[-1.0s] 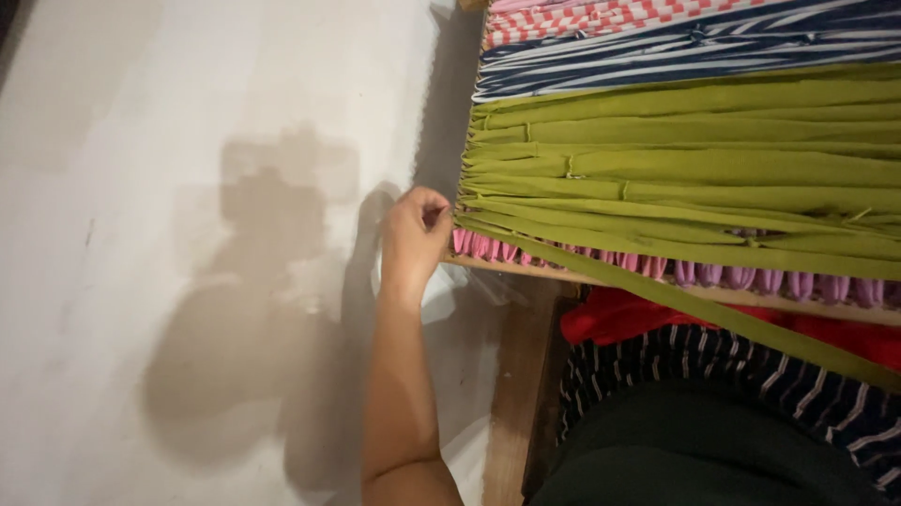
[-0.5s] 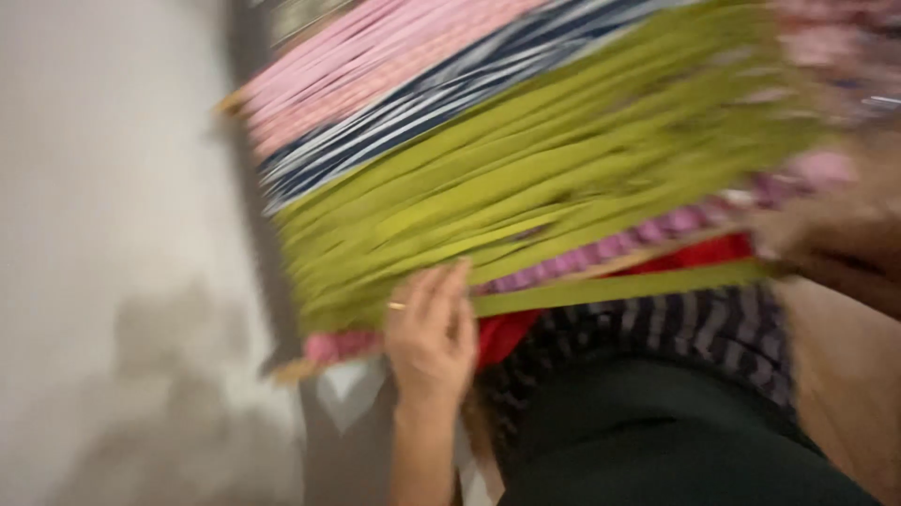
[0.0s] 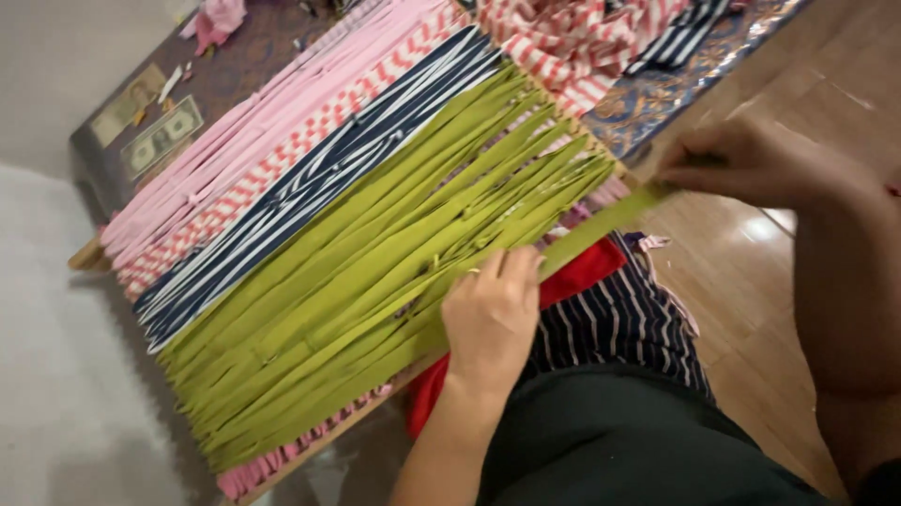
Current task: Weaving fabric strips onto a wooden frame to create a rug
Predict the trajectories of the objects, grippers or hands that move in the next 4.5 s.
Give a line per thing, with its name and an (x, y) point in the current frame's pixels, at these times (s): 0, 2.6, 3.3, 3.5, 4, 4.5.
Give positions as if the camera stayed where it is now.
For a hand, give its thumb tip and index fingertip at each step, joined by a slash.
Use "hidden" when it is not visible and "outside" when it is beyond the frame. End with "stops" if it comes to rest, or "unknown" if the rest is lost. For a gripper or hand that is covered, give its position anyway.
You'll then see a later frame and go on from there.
olive green fabric strip: (425, 337) (420, 312) (412, 309) (416, 294) (422, 278) (437, 267)
left hand: (531, 256)/(530, 256) (554, 256)/(525, 211) (610, 153)/(607, 145) (604, 129)/(593, 127) (609, 147)/(599, 147) (592, 145)/(589, 148)

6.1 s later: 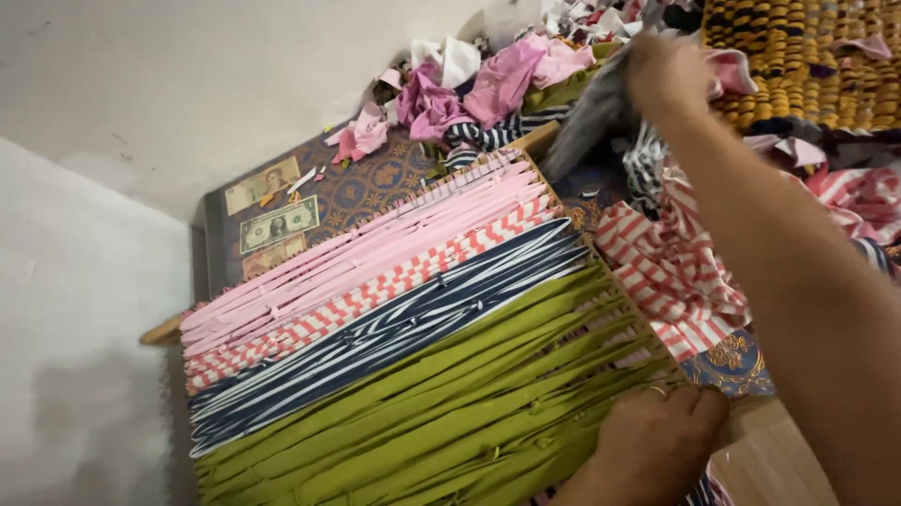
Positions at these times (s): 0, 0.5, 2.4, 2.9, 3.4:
olive green fabric strip: (521, 482) (509, 478) outside outside outside
navy and white striped cloth: (612, 110) (627, 110) (707, 318) stops
left hand: (710, 414)/(707, 406) (694, 404)/(692, 400) (689, 412)/(683, 407) (689, 394)/(688, 388) (675, 388)/(664, 362)
right hand: (647, 62)/(646, 61) (636, 101)/(653, 91) unknown

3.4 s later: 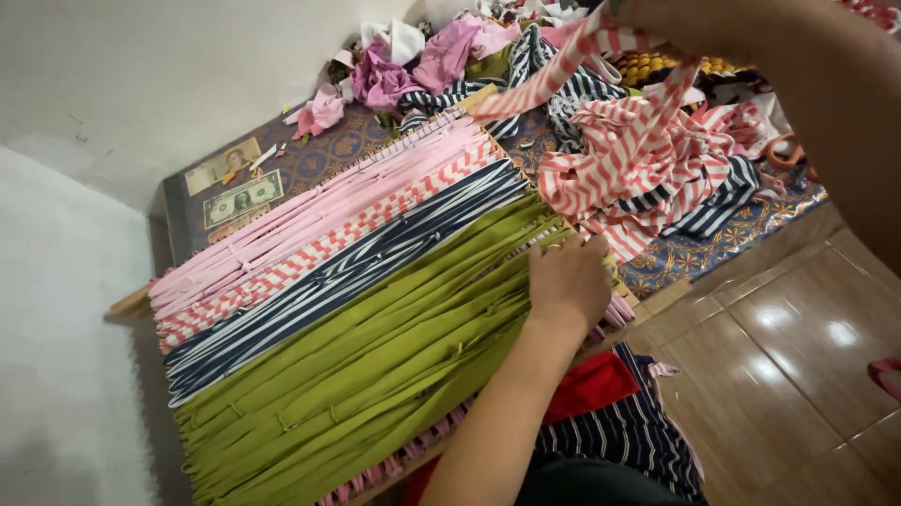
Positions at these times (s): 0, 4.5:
long coral and white striped fabric piece: (598, 35) (535, 112)
right hand: (614, 19)/(619, 41) (645, 114)/(665, 112)

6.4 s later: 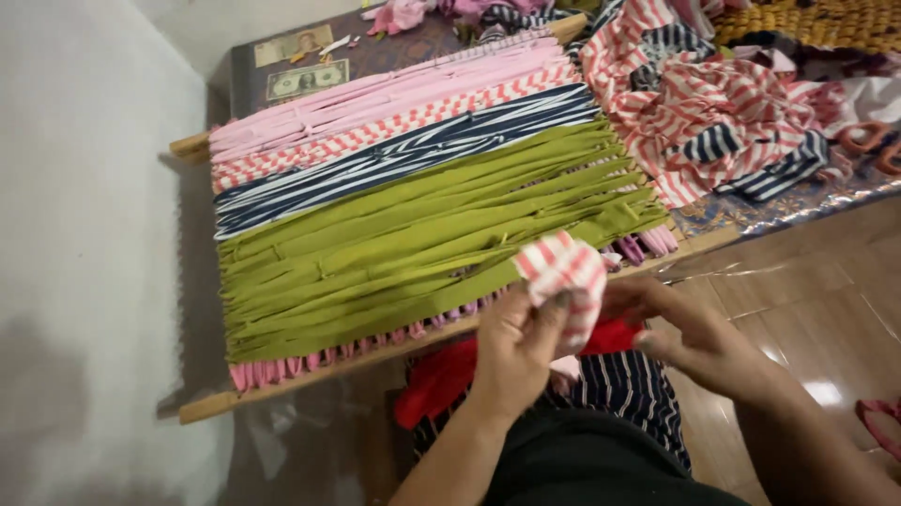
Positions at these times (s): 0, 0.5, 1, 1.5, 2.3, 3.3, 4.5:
coral and white striped fabric strip: (566, 281) (603, 328) (639, 288) (533, 262) (516, 265) (557, 230) (547, 245)
orange-handled scissors: (873, 141) (873, 141) (873, 141) (888, 142) outside (606, 305) (602, 297)
left hand: (565, 301)/(579, 284) (588, 342)/(590, 323) (624, 363)/(611, 306) (520, 265)/(518, 245) (499, 246)/(502, 239) (554, 201)/(548, 164) (534, 191)/(535, 188)
right hand: (638, 341)/(601, 296) (631, 314)/(622, 298) (708, 241)/(692, 217) (845, 102)/(853, 80) outside (617, 341)/(579, 303) (614, 343)/(608, 330)

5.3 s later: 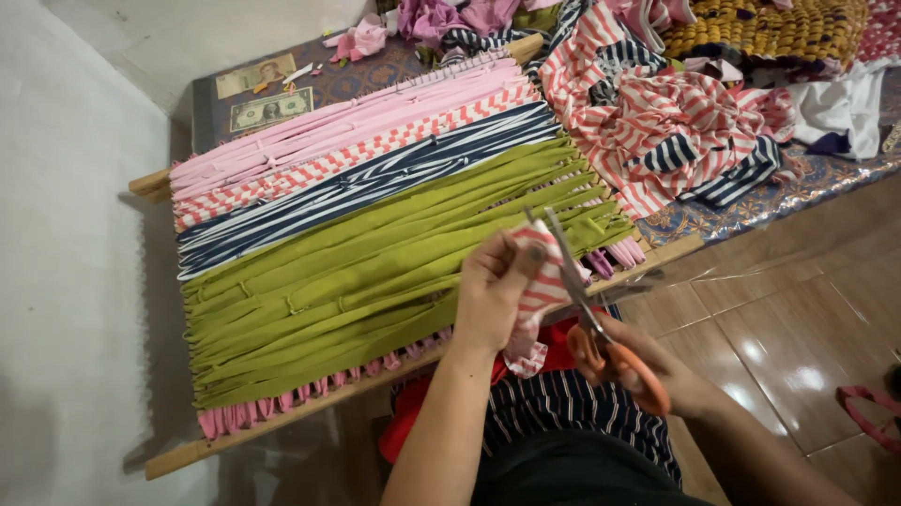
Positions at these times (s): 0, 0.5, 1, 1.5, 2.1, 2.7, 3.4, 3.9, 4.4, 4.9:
coral and white striped fabric strip: (539, 288) (550, 295) (566, 299) (581, 311) (573, 310) (570, 312) (571, 306) (567, 304) (581, 299) (601, 314)
orange-handled scissors: (598, 335) (602, 327) (648, 284) (707, 209) (706, 129) stops
left hand: (535, 251)/(543, 259) (566, 265)/(551, 281) (580, 282)/(570, 290) (595, 300)/(595, 286) (573, 297)/(578, 275) (573, 293)/(569, 287) (570, 295)/(572, 293) (568, 296)/(568, 298) (504, 278)/(514, 283) (367, 366)/(354, 349)
right hand: (618, 368)/(577, 345) (622, 363)/(585, 335) (627, 324)/(628, 300) (668, 248)/(676, 221) (712, 148)/(724, 142) (592, 302)/(585, 290) (574, 302)/(577, 288) (564, 306)/(569, 299) (679, 259)/(659, 260) unknown

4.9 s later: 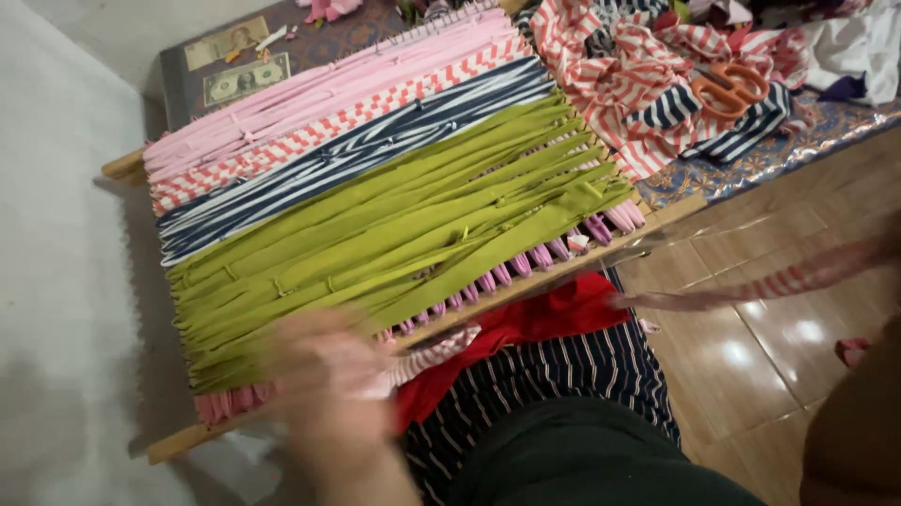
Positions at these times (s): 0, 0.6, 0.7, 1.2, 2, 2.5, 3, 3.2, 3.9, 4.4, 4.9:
olive green fabric strip: (415, 299) (415, 299) (415, 301) (429, 297) (429, 314) (432, 316) (432, 318) (430, 325) stops
coral and white striped fabric strip: (610, 292) (633, 306) (643, 304) (648, 271) (619, 266) (628, 283) (650, 297) (650, 287) (620, 286) (642, 291) (640, 284)
left hand: (359, 361)/(344, 344) (598, 202)/(595, 186) (601, 190)/(597, 170) (632, 197)/(636, 190) (623, 211)/(610, 214) (630, 223)/(617, 221) (618, 246)/(625, 241) (622, 239)/(621, 233) (617, 220)/(629, 221) (630, 236)/(636, 233) (598, 215)/(602, 216)

